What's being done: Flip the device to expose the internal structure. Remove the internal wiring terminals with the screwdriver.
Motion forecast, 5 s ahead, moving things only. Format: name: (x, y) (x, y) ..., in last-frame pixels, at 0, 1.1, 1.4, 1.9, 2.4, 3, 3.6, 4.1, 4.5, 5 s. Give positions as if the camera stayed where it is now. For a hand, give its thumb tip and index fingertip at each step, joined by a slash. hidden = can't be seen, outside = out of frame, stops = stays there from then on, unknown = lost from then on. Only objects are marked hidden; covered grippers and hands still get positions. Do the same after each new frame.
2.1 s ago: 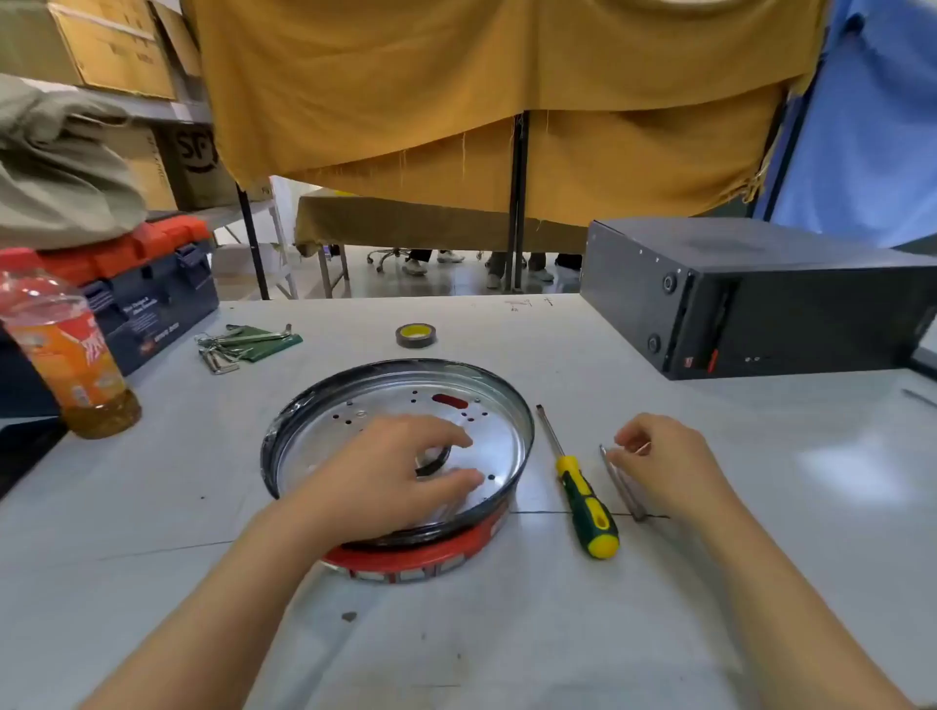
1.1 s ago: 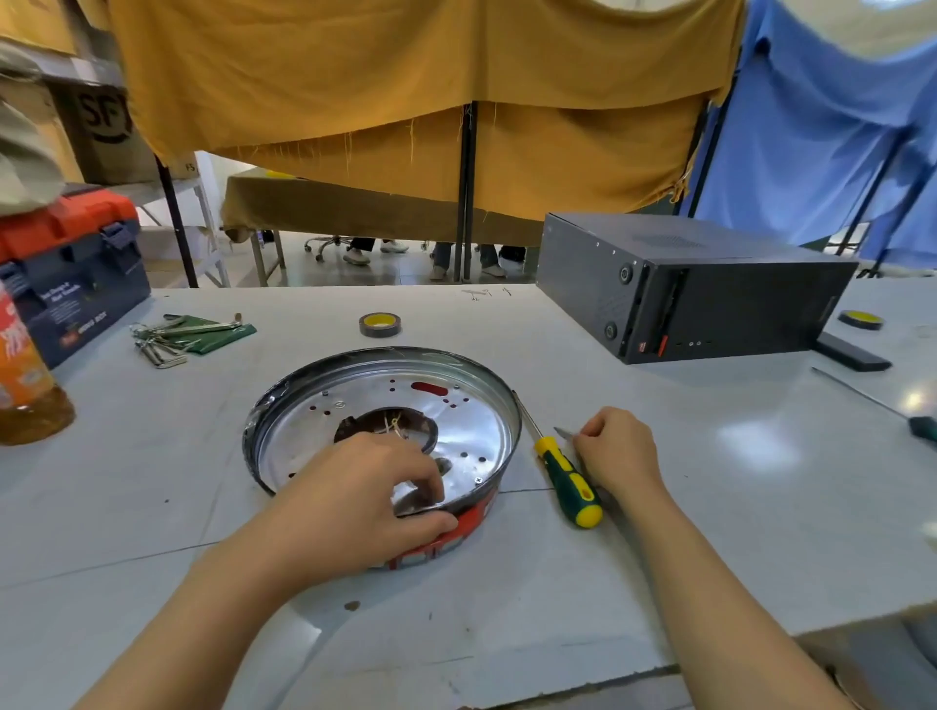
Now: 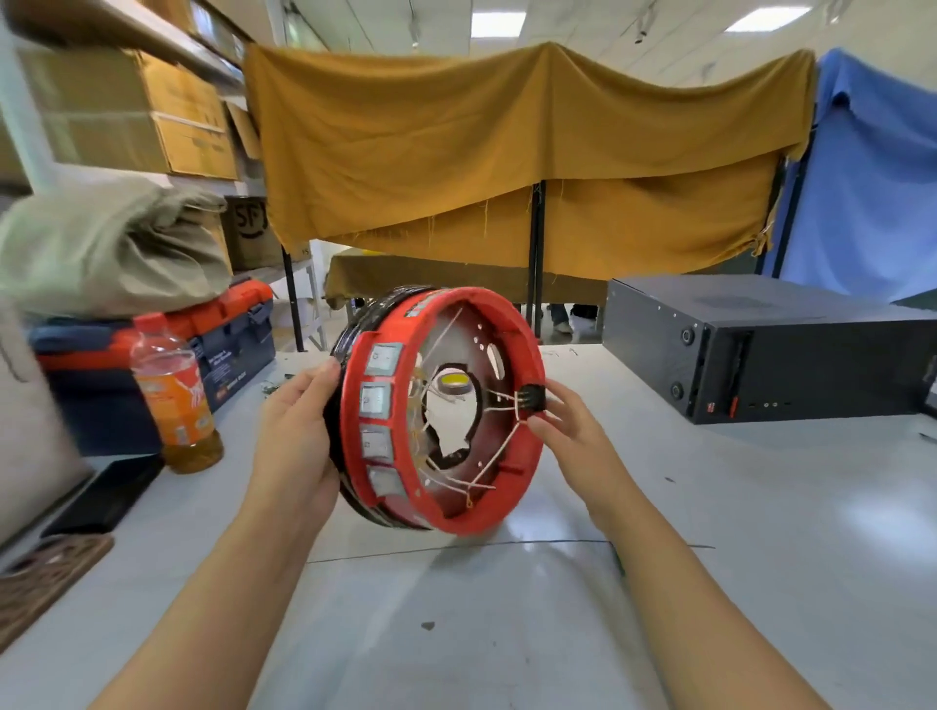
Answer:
round red and black cooker base: (436, 410) (454, 492) (457, 500) (452, 508) (453, 519) stops
green and yellow screwdriver: hidden hidden hidden hidden hidden hidden (625, 537) (592, 458) (591, 421) (604, 345)
left hand: (335, 356)/(367, 366) (357, 451)/(371, 477) (364, 448)/(380, 472) (370, 445)/(381, 423) (493, 443)/(501, 445) (493, 456)/(507, 457) (503, 447)/(508, 456) (517, 423)/(533, 395) (515, 400)/(521, 398) (527, 411)/(527, 398)
right hand: (527, 415)/(533, 379) (528, 432)/(516, 416) (533, 430)/(530, 437) (518, 426)/(505, 423) (513, 439)/(507, 432) (513, 434)/(504, 430) (589, 492)/(602, 485) (548, 420)/(554, 426) (560, 397)/(527, 401) (552, 362)/(547, 385)

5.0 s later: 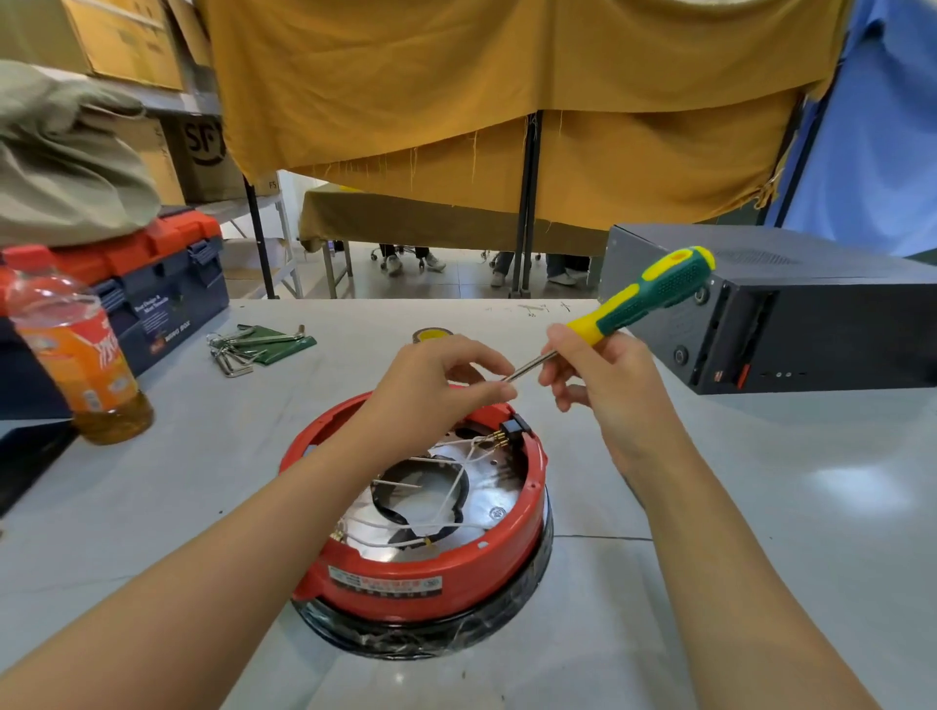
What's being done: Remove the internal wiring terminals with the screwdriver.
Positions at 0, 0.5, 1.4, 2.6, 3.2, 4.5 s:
green and yellow screwdriver: (622, 307) (615, 295) (542, 280) (595, 297) (607, 303) (625, 312)
left hand: (515, 387)/(515, 372) (496, 472)/(490, 374) (496, 470)/(491, 388) (495, 468)/(491, 390) (476, 409)/(483, 423) (478, 411)/(477, 427)
right hand: (549, 325)/(542, 355) (552, 329)/(548, 346) (496, 332)/(509, 347) (540, 328)/(544, 344) (543, 334)/(548, 352) (558, 337)/(556, 359)

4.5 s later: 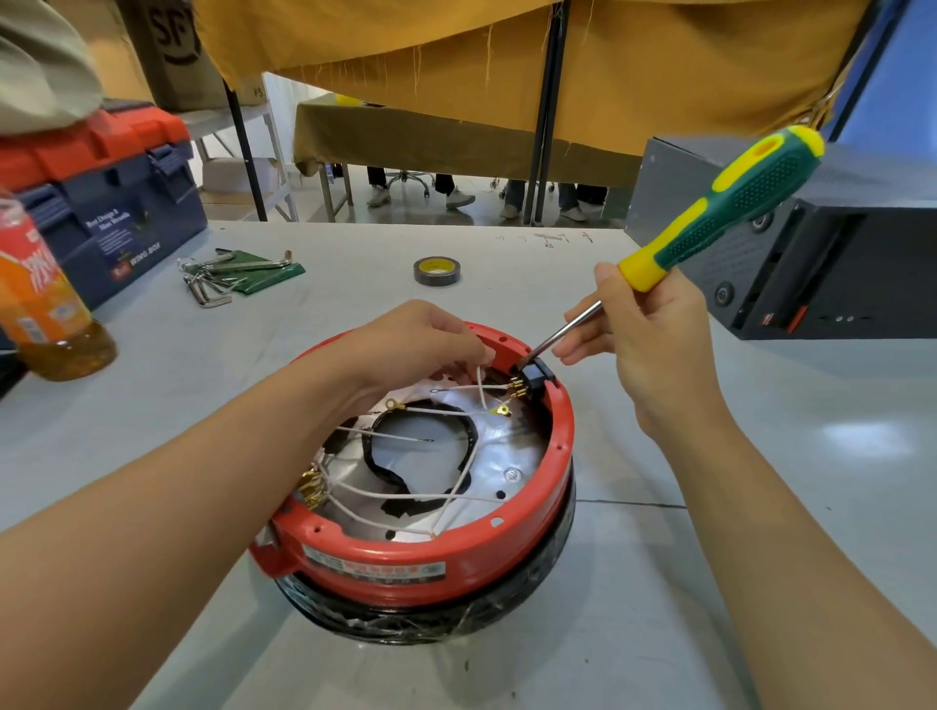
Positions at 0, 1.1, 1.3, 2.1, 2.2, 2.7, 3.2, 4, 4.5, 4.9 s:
green and yellow screwdriver: (691, 230) (697, 215) (700, 211) (647, 205) (635, 208) (564, 235) (649, 197) (624, 210) (616, 207) (672, 212)
left hand: (490, 354)/(488, 373) (508, 412)/(486, 396) (514, 422)/(502, 389) (510, 387)/(511, 390) stops
right hand: (597, 263)/(592, 291) (603, 253)/(607, 280) (603, 252)/(607, 280) (553, 272)/(568, 297) (546, 274)/(561, 303) (499, 303)/(502, 318) (554, 256)/(570, 274) (539, 274)/(555, 301) (534, 272)/(553, 295) (580, 260)/(589, 283)

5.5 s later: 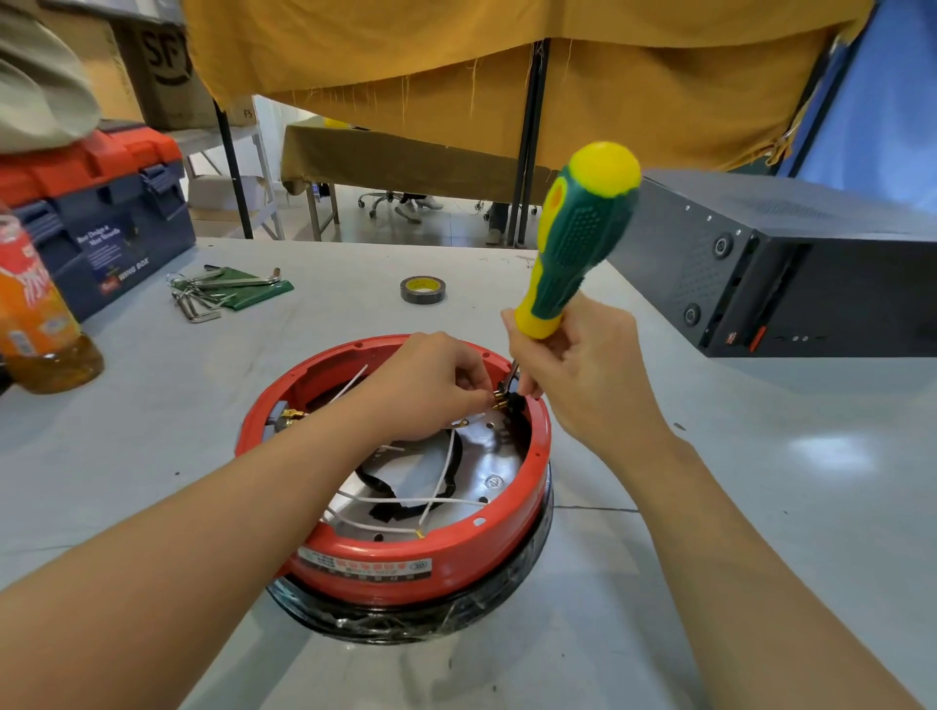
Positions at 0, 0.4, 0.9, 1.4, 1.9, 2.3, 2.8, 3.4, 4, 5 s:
green and yellow screwdriver: (568, 256) (552, 271) (647, 267) (666, 280) (666, 283) (663, 292) (672, 287) (674, 292) (696, 311) (650, 328)
short white wire with brass terminals: (480, 414) (480, 413) (482, 413) (483, 414) (481, 415) (482, 415) (482, 414) (480, 414) (465, 333) (228, 425)
left hand: (489, 397)/(489, 404) (486, 396)/(484, 406) (483, 395)/(484, 405) (480, 395)/(485, 408) (483, 397)/(485, 407) (480, 398)/(486, 408) (480, 398)/(484, 408) (477, 396)/(483, 407) (469, 330)/(481, 329) (220, 422)/(242, 406)
right hand: (500, 310)/(519, 334) (496, 322)/(510, 343) (557, 304)/(559, 328) (580, 303)/(567, 328) (571, 308)/(563, 337) (582, 309)/(567, 332) (579, 309)/(574, 337) (590, 312)/(579, 335) (616, 300)/(596, 324) (574, 317)/(553, 343)

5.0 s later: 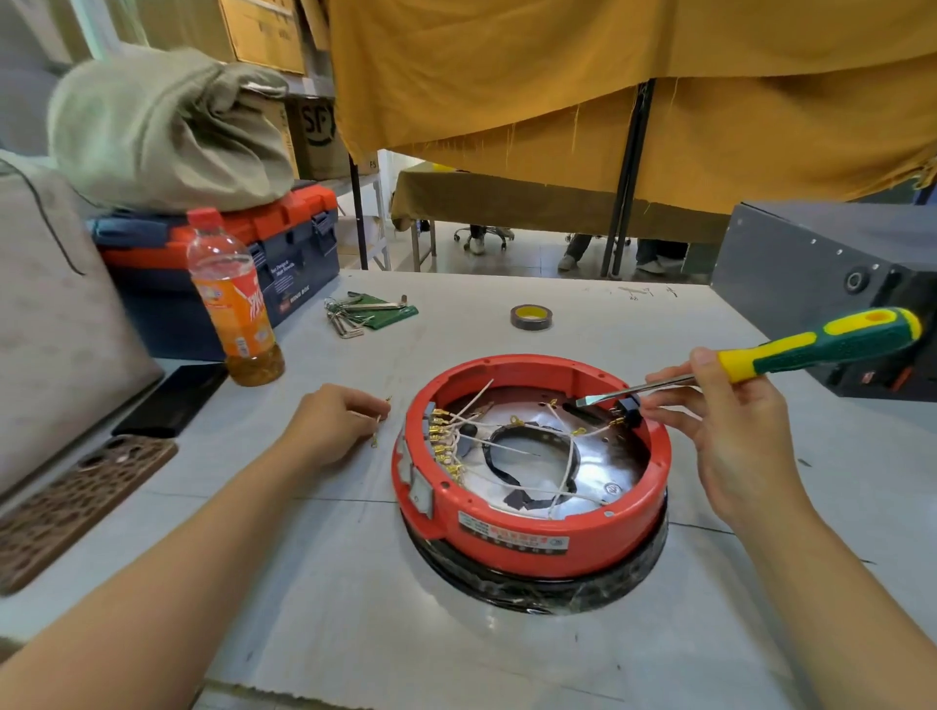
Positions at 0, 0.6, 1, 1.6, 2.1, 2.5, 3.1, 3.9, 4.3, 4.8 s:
green and yellow screwdriver: (776, 356) (796, 349) (834, 318) (814, 316) (785, 317) (721, 314) (724, 285) (790, 307) (798, 318) (833, 331)
short white wire with brass terminals: hidden hidden (601, 428) (607, 427) (607, 429) (607, 430) (607, 429) (608, 428) (605, 428) (575, 418)
left hand: (372, 417)/(387, 407) (403, 357)/(414, 351) (598, 420)/(600, 407) (610, 420)/(613, 426) (607, 418)/(613, 426) (611, 420)/(612, 426) (611, 419)/(610, 427) (612, 421)/(612, 427) (605, 420)/(607, 428) (597, 380)/(602, 387)
right hand: (696, 343)/(675, 365) (710, 337)/(691, 360) (733, 327)/(721, 353) (710, 336)/(695, 361) (686, 344)/(685, 364) (644, 354)/(650, 366) (650, 331)/(662, 347) (689, 335)/(692, 353) (707, 338)/(702, 361) (746, 328)/(728, 349)

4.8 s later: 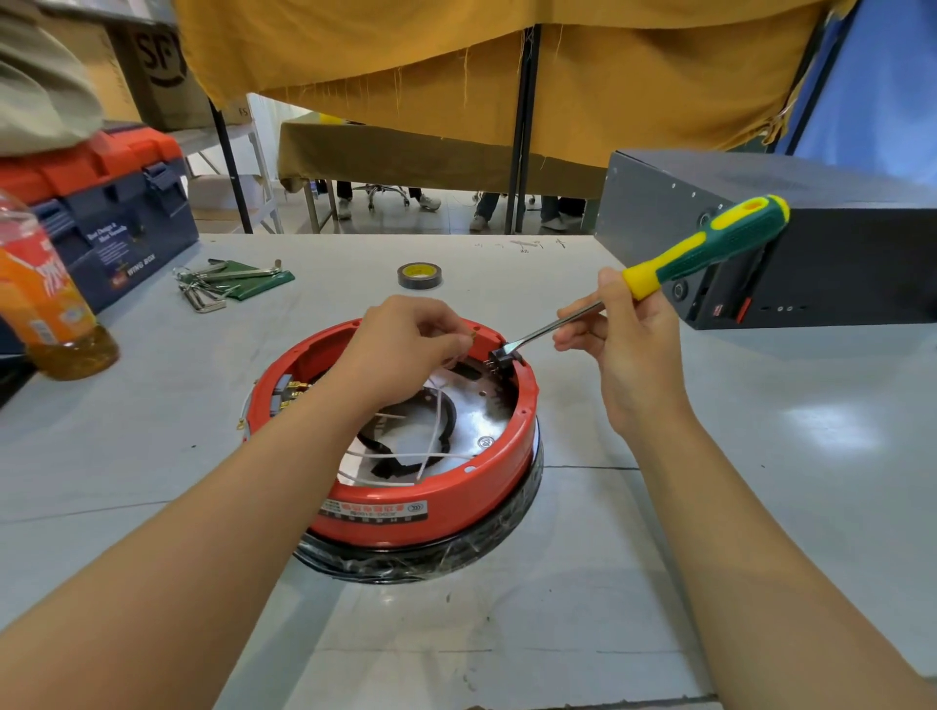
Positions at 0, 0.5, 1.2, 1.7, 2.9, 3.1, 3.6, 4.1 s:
round red and black cooker base: (395, 447) (395, 447) (395, 447) (395, 447) (416, 452) (415, 485) (417, 488) (400, 494)
green and yellow screwdriver: (674, 263) (673, 268) (636, 280) (619, 287) (637, 280) (627, 277) (589, 285) (589, 281)
short white wire with brass terminals: (448, 375) (441, 313) (301, 296) (237, 420) hidden hidden hidden hidden
left hand: (467, 333)/(472, 339) (410, 262)/(416, 269) (296, 307)/(294, 288) (238, 386)/(242, 380) (335, 352)/(351, 338) (374, 344)/(402, 331) (375, 347)/(400, 336) (404, 347)/(436, 342)
right hand: (602, 267)/(587, 290) (598, 268)/(581, 291) (567, 282)/(550, 308) (553, 286)/(541, 312) (558, 282)/(549, 299) (544, 283)/(540, 296) (505, 306)/(504, 312) (502, 308)/(504, 317)

